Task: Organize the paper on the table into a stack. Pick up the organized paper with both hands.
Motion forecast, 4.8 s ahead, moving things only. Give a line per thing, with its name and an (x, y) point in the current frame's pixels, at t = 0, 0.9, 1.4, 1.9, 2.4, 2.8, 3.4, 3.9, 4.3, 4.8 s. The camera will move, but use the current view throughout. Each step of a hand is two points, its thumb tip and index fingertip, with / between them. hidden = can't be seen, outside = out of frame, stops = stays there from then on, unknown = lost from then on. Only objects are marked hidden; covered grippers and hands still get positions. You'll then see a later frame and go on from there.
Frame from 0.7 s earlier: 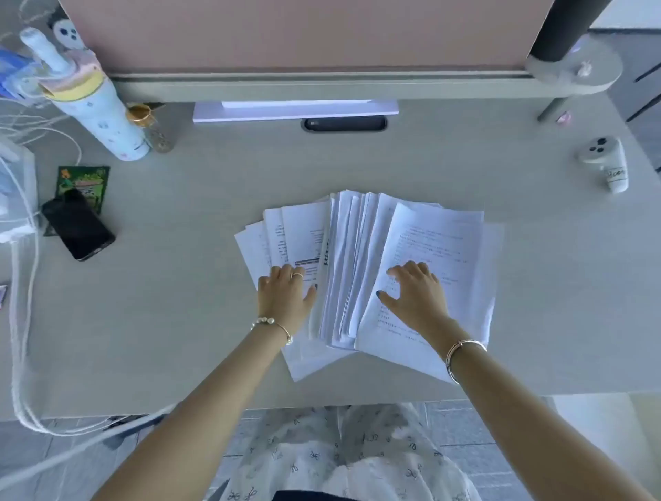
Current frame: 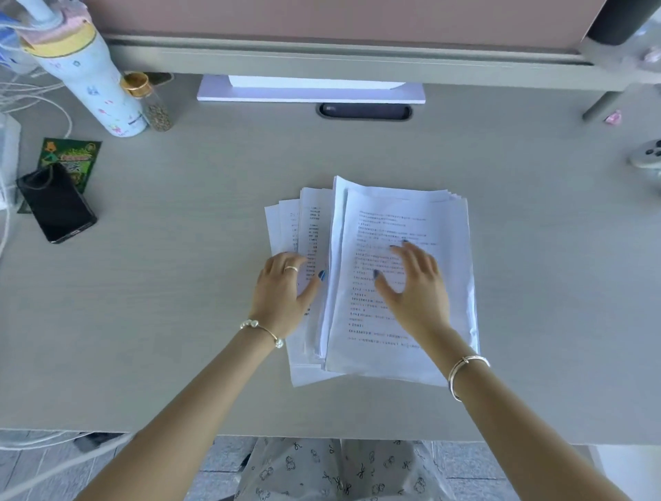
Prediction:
stack of printed white paper: (377, 281) (372, 286) (346, 281) (324, 261) (333, 254) (341, 260) (345, 251) (355, 255) (359, 265) (375, 274)
left hand: (316, 275)/(303, 259) (316, 280)/(285, 246) (297, 280)/(290, 243) (272, 282)/(234, 234) (283, 298)/(271, 270) (314, 310)/(300, 292) (302, 312)/(290, 300) (304, 320)/(292, 278) (312, 316)/(303, 297) (331, 324)/(324, 318)
right hand: (378, 274)/(390, 252) (416, 283)/(451, 261) (383, 280)/(401, 265) (356, 281)/(361, 259) (364, 304)/(378, 295) (353, 307)/(358, 304) (375, 313)/(377, 318) (382, 328)/(394, 298) (393, 310)/(401, 290) (404, 327)/(407, 331)

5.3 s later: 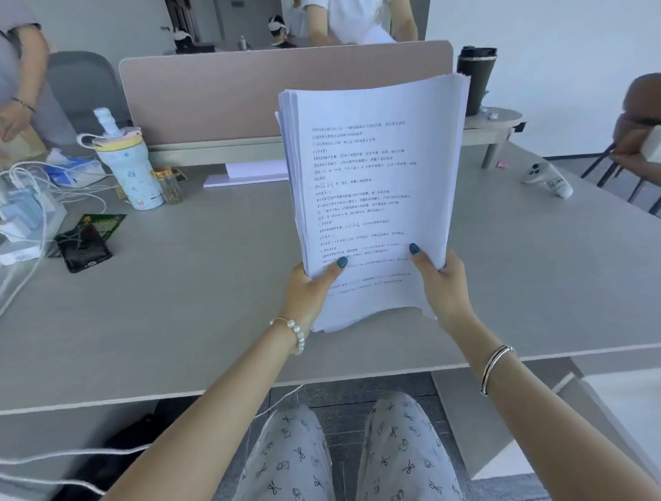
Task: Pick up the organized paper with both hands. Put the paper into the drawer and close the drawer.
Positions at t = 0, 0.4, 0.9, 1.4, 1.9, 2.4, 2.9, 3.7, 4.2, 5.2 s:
stack of printed white paper: (372, 210) (528, 223) outside outside outside outside outside outside outside hidden
light grey cabinet drawer: (622, 418) (622, 418) (622, 418) (622, 418) (622, 418) (622, 418) outside outside outside outside
left hand: (347, 256)/(343, 248) (484, 270)/(481, 260) outside/(656, 273) outside outside outside outside outside outside outside
right hand: (413, 248)/(412, 255) (576, 267)/(573, 272) outside outside outside outside outside outside outside (638, 379)/outside

